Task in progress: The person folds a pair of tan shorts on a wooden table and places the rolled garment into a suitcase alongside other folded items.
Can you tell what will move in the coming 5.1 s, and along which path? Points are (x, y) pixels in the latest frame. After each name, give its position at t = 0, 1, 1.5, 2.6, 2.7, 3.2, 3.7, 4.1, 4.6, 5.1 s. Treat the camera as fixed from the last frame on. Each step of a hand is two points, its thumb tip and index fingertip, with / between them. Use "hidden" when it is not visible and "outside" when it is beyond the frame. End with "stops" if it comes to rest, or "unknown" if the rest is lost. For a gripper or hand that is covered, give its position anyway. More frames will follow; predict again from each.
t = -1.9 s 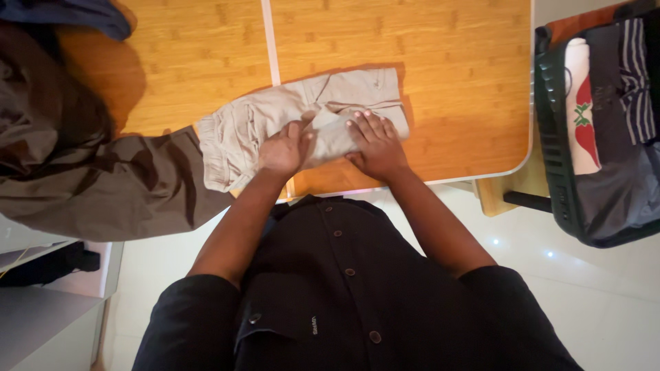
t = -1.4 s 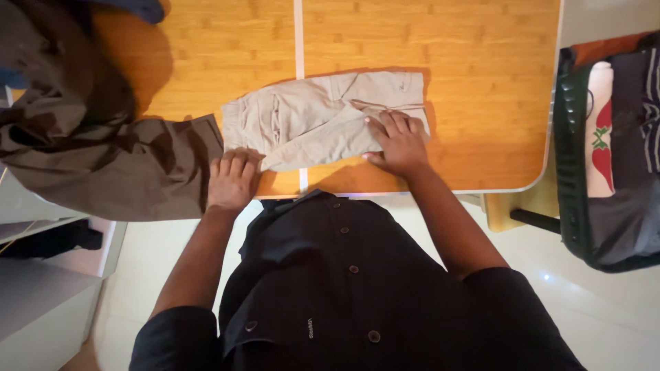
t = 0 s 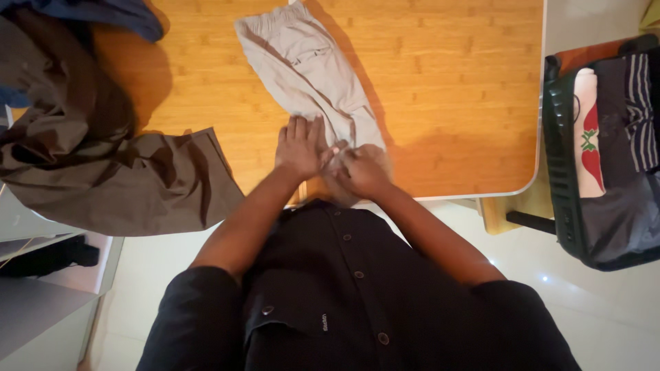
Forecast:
tan shorts: (315, 91) (340, 86) (338, 85) (336, 86) (337, 85) (335, 86) (329, 89) (326, 88) (335, 101) (340, 115)
left hand: (336, 150)/(318, 114) (308, 189)/(313, 149) (296, 186)/(314, 160) (312, 169)/(320, 153) (313, 167)/(322, 150) (315, 167)/(326, 149) (282, 173)/(303, 157) (281, 180)/(291, 166) (248, 139)/(252, 128) (317, 167)/(334, 147)
right hand: (337, 173)/(344, 158) (350, 183)/(338, 144) (356, 199)/(331, 161) (354, 164)/(346, 156) (353, 165)/(343, 151) (342, 174)/(335, 156) (354, 132)/(339, 117) (330, 74)/(316, 61) (346, 73)/(353, 75) (368, 128)/(384, 109)

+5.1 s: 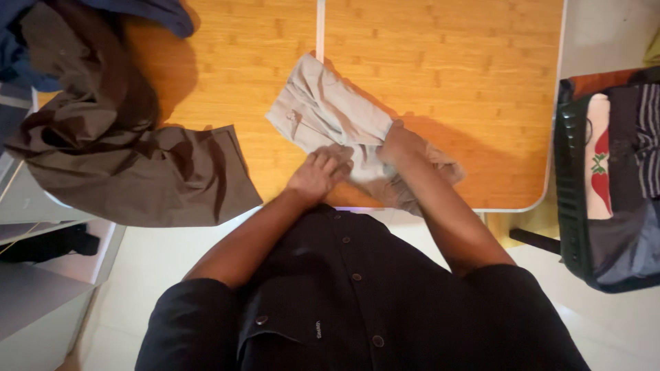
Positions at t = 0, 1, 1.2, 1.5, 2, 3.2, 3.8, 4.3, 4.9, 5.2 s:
tan shorts: (356, 132) (332, 102) (331, 101) (330, 99) (328, 106) (321, 91) (325, 84) (327, 81) (332, 86) (332, 88)
left hand: (329, 181)/(348, 163) (362, 179)/(355, 143) (362, 179)/(354, 144) (359, 180)/(350, 148) (316, 177)/(315, 161) (288, 167)/(279, 168) (287, 158)/(279, 157) (288, 156)/(282, 159) (313, 169)/(311, 167) (315, 173)/(314, 169)
right hand: (382, 147)/(399, 129) (379, 178)/(388, 153) (380, 177)/(384, 150) (369, 184)/(366, 157) (328, 209)/(326, 197) (325, 130)/(314, 115) (361, 67)/(345, 46) (364, 50)/(361, 42) (356, 89)/(359, 63) (355, 92)/(357, 66)

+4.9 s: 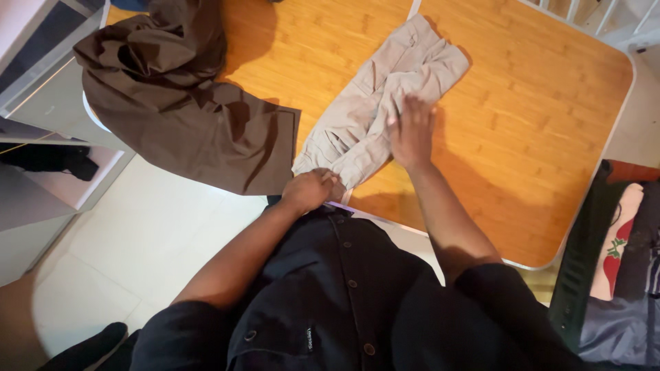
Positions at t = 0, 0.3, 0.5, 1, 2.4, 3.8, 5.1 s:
tan shorts: (377, 105) (375, 106) (372, 108) (374, 104) (378, 138) (374, 134) (380, 121)
left hand: (332, 178)/(329, 173) (331, 181)/(329, 176) (330, 181)/(327, 175) (331, 183)/(327, 177) (331, 210)/(357, 188) (349, 198)/(362, 181) (354, 169)/(348, 157)
right hand: (398, 116)/(410, 93) (395, 118)/(405, 94) (400, 108)/(409, 90) (376, 103)/(387, 76) (364, 218)/(364, 195) (368, 203)/(370, 172) (377, 185)/(381, 178)

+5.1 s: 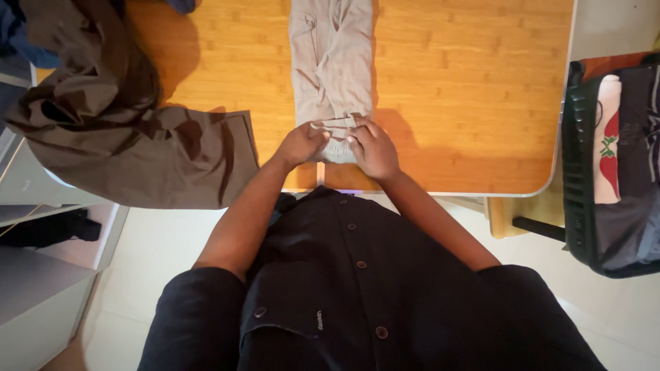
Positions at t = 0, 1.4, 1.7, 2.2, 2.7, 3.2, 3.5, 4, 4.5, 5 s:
tan shorts: (332, 77) (333, 86) (335, 97) (336, 107) (334, 108) (330, 114) (331, 117) (336, 126) (333, 134) (337, 137)
left hand: (327, 135)/(319, 127) (333, 166)/(338, 137) (332, 161)/(331, 134) (340, 166)/(343, 135) (340, 161)/(340, 143) (342, 158)/(349, 126) (339, 169)/(322, 122) (328, 164)/(328, 128) (332, 164)/(340, 140) (327, 167)/(328, 127)
right hand: (349, 141)/(351, 132) (351, 160)/(346, 132) (349, 163)/(343, 136) (354, 150)/(347, 134) (360, 154)/(349, 133) (353, 164)/(350, 130) (349, 168)/(352, 124) (353, 176)/(351, 134) (346, 163)/(344, 134) (349, 167)/(346, 132)

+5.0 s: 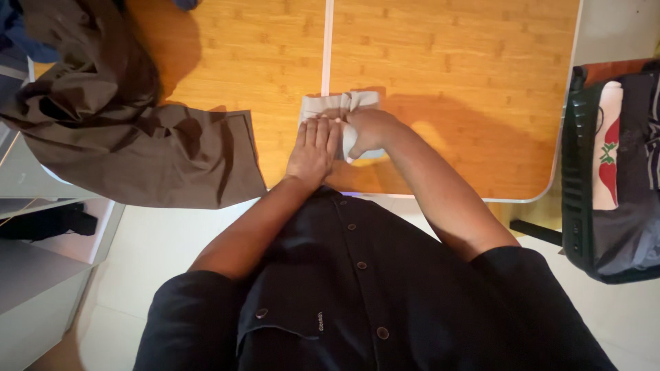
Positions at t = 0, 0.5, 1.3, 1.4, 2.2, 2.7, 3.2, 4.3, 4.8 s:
tan shorts: (341, 130) (342, 134) (339, 139) (338, 139) (333, 146) (333, 147) (342, 132) (360, 139) (377, 132)
left hand: (331, 159)/(334, 119) (330, 140)/(332, 108) (328, 164)/(328, 120) (331, 167)/(329, 120) (321, 170)/(324, 129) (318, 164)/(328, 126) (324, 147)/(288, 104) (318, 101)/(374, 92) (340, 116)/(335, 112)
right hand: (353, 160)/(350, 126) (346, 164)/(347, 118) (349, 162)/(345, 123) (347, 163)/(343, 120) (333, 172)/(340, 130) (336, 171)/(339, 141) (344, 152)/(338, 126) (373, 140)/(334, 127) (397, 139)/(364, 126)

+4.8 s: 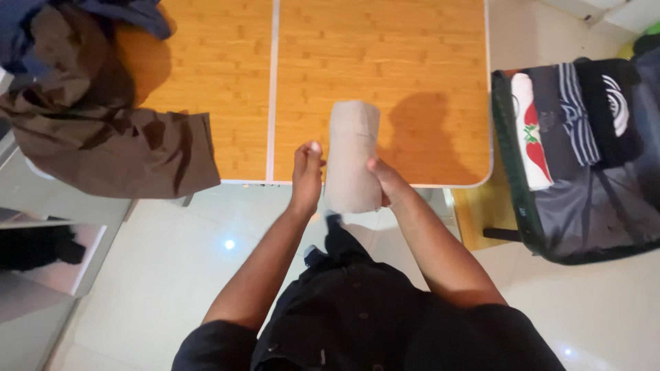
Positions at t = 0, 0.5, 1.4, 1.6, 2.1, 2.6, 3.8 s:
tan shorts: (353, 157) (390, 203) (501, 273) (524, 283) (614, 272) (600, 259) (618, 275)
left hand: (318, 144)/(316, 144) (389, 203)/(385, 193) (517, 277)/(501, 256) (546, 288)/(518, 255) (527, 284)/(509, 251) (529, 289)/(509, 259) (525, 296)/(519, 264)
right hand: (369, 160)/(343, 153) (400, 217)/(391, 191) (502, 286)/(504, 253) (525, 293)/(525, 264) (609, 284)/(620, 262) (607, 264)/(609, 256) (582, 270)/(615, 256)

